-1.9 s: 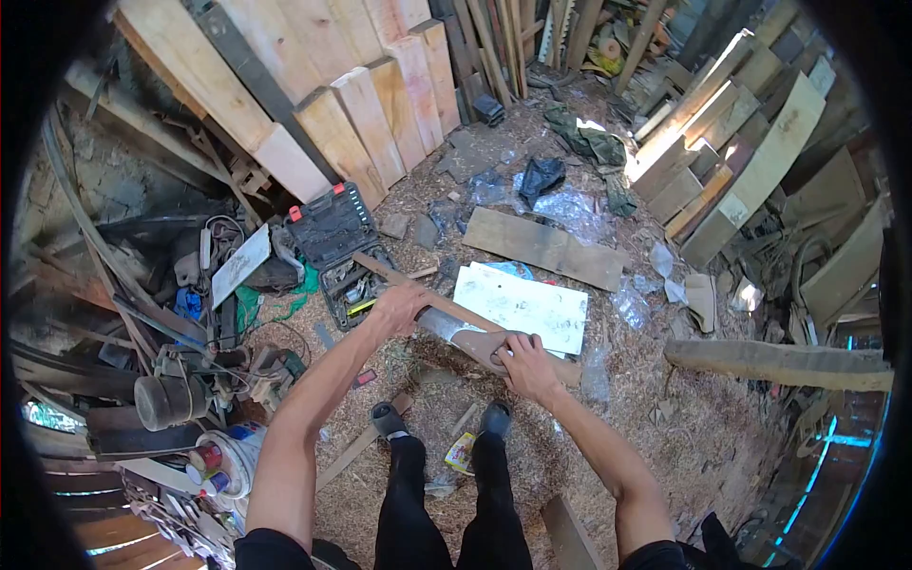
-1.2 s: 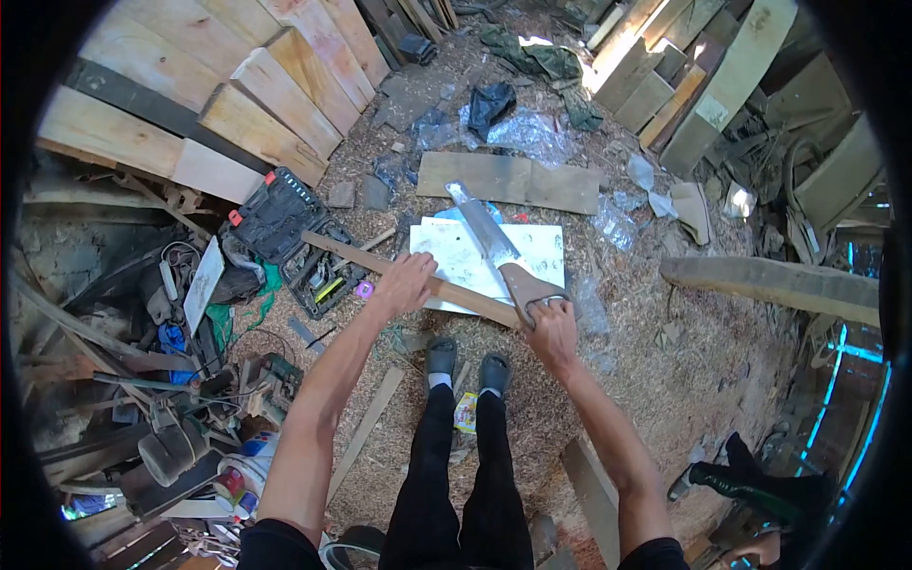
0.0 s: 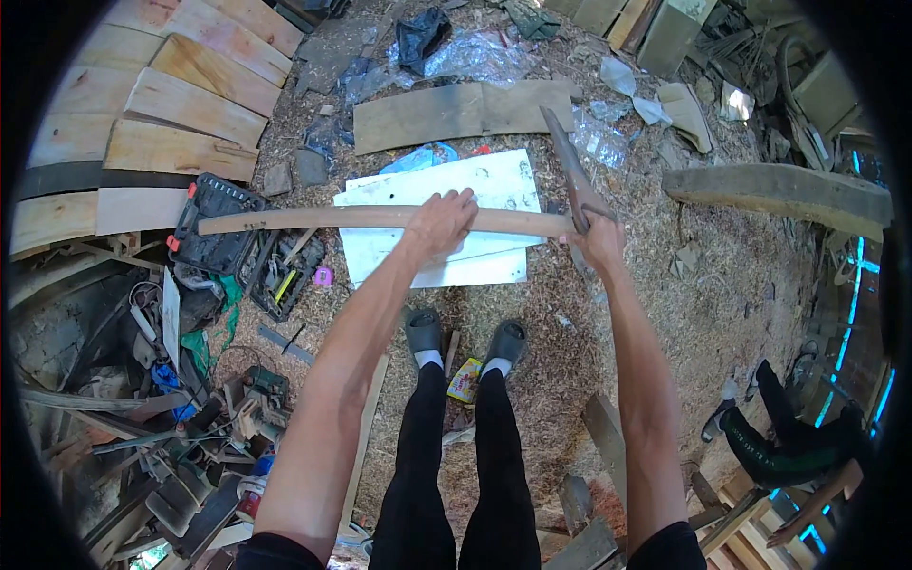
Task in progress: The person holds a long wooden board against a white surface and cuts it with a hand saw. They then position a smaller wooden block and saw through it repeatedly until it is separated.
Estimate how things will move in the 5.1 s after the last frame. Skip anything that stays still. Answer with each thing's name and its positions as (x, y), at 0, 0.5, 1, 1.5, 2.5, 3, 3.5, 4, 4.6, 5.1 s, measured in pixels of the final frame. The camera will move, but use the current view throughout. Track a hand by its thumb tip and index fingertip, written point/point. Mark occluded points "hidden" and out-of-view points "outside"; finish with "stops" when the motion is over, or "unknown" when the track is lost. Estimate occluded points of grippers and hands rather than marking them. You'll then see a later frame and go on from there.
long wooden board: (398, 217) (405, 215) (404, 215) (399, 217) (453, 209) (458, 212) (465, 214) stops
hand saw with wooden handle: (576, 175) (570, 174) (573, 164) (572, 170) (600, 240) (592, 240) (595, 235) (590, 242) (585, 250) (587, 256)
left hand: (465, 235)/(470, 207) (482, 238)/(471, 171) (468, 232)/(477, 206) (527, 208)/(524, 179) (547, 215)/(545, 186) (546, 216)/(543, 187) (565, 220)/(555, 213) (573, 222)/(549, 216) (569, 221)/(552, 213) (564, 222)/(550, 214)
right hand: (562, 237)/(582, 218) (561, 240)/(575, 217) (563, 239)/(577, 219) (558, 240)/(575, 214) (605, 301)/(586, 319) (599, 291)/(585, 310) (602, 287)/(588, 309) (598, 297)/(580, 315) (580, 304)/(573, 321) (585, 305)/(577, 324)

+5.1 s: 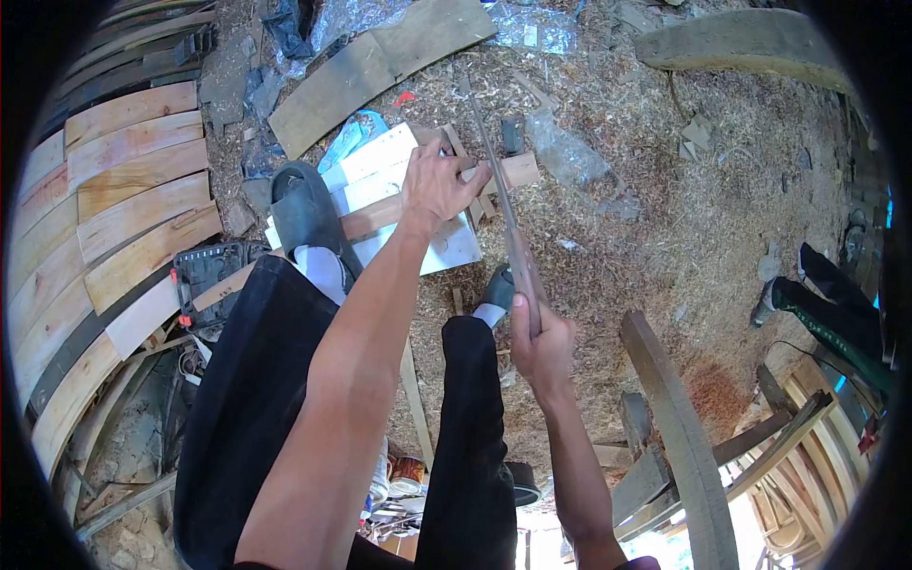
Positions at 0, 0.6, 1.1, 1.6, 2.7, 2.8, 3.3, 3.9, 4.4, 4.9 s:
hand saw with wooden handle: (510, 221) (519, 240) (524, 243) (503, 187) (502, 184) (510, 196) (519, 198) (511, 215) (509, 197) (502, 183)
right hand: (516, 294)/(517, 315) (524, 321)/(526, 336) (532, 322)/(533, 341) (512, 249)/(516, 269) (514, 260)/(519, 274) (522, 263)/(525, 284) (549, 274)/(544, 305) (520, 284)/(523, 304) (517, 268)/(520, 286) (513, 263)/(517, 281)

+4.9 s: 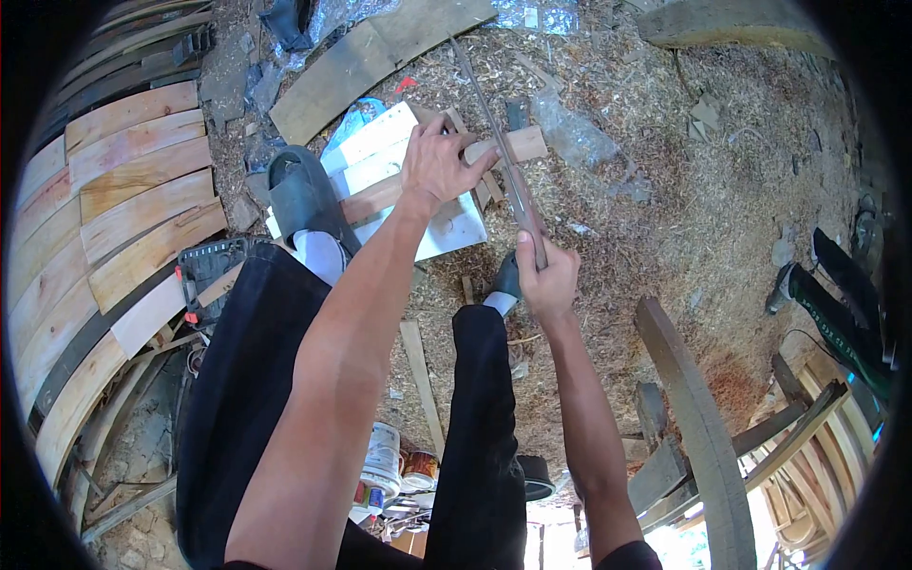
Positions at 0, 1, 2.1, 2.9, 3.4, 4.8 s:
hand saw with wooden handle: (506, 155) (503, 152) (504, 150) (523, 212) (525, 214) (512, 176)
right hand: (521, 239)/(526, 259) (523, 234)/(528, 248) (517, 237)/(526, 255) (535, 290)/(538, 304) (538, 300)/(540, 308) (525, 269)/(531, 281)

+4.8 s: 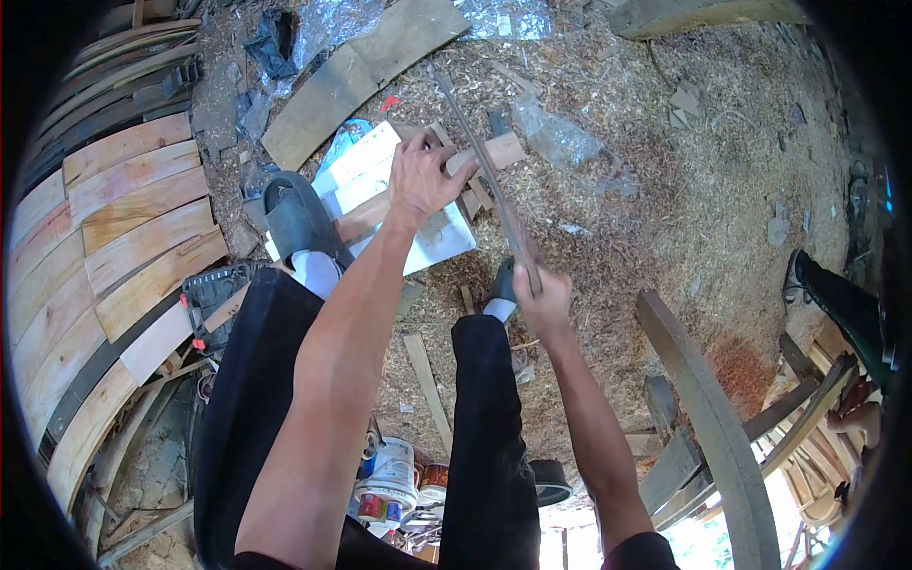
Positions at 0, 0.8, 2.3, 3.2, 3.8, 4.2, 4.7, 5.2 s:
hand saw with wooden handle: (493, 182) (507, 214) (499, 195) (509, 218) (509, 218) (510, 221) (491, 181) (482, 155)
right hand: (514, 270)/(521, 282) (528, 287)/(529, 298) (522, 279)/(526, 289) (529, 289)/(531, 299) (529, 296)/(533, 305) (527, 302)/(531, 305) (508, 273)/(512, 279) (501, 237)/(509, 251)

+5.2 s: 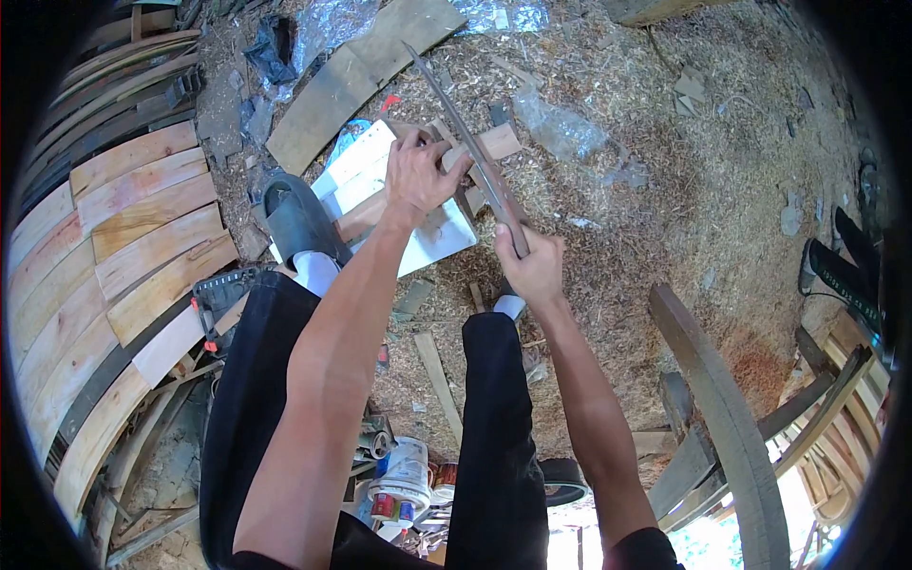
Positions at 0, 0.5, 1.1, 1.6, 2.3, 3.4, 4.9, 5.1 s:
hand saw with wooden handle: (475, 148) (511, 224) (510, 219) (501, 201) (512, 222) (512, 220) (489, 184) (513, 234)
right hand: (498, 231)/(507, 245) (527, 301)/(532, 314) (529, 293)/(531, 302) (528, 293)/(533, 303) (531, 297)/(535, 305) (534, 302)/(539, 312) (510, 251)/(521, 277) (533, 315)/(540, 342)

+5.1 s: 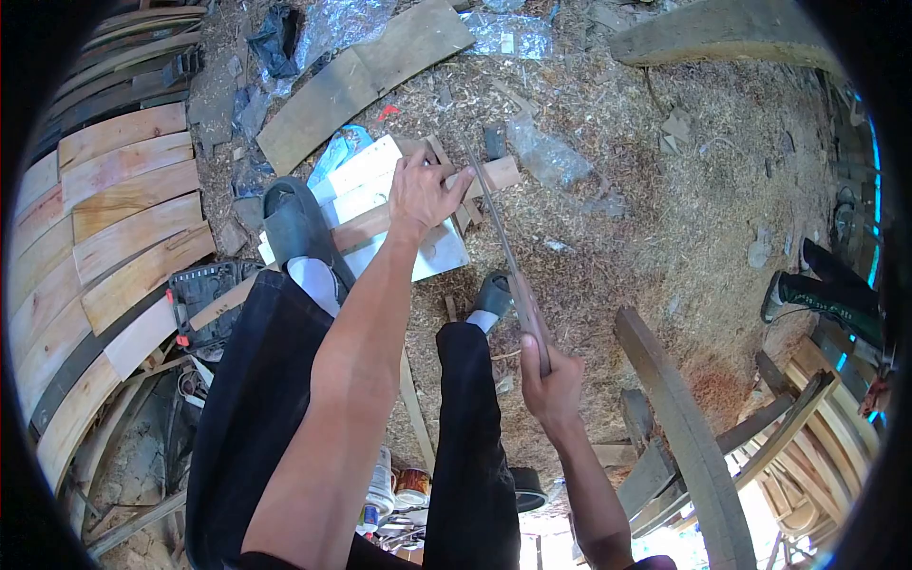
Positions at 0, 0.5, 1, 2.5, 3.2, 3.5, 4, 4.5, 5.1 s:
hand saw with wooden handle: (512, 264) (498, 224) (476, 157) (516, 273) (517, 272) (480, 166) (492, 196) (517, 268) (521, 274)
right hand: (525, 337)/(528, 360) (513, 281)/(510, 317) (482, 206)/(486, 230) (528, 349)/(529, 366) (531, 354)/(532, 367) (489, 219)/(495, 248) (500, 248)/(503, 267) (529, 341)/(531, 359) (531, 334)/(531, 356)

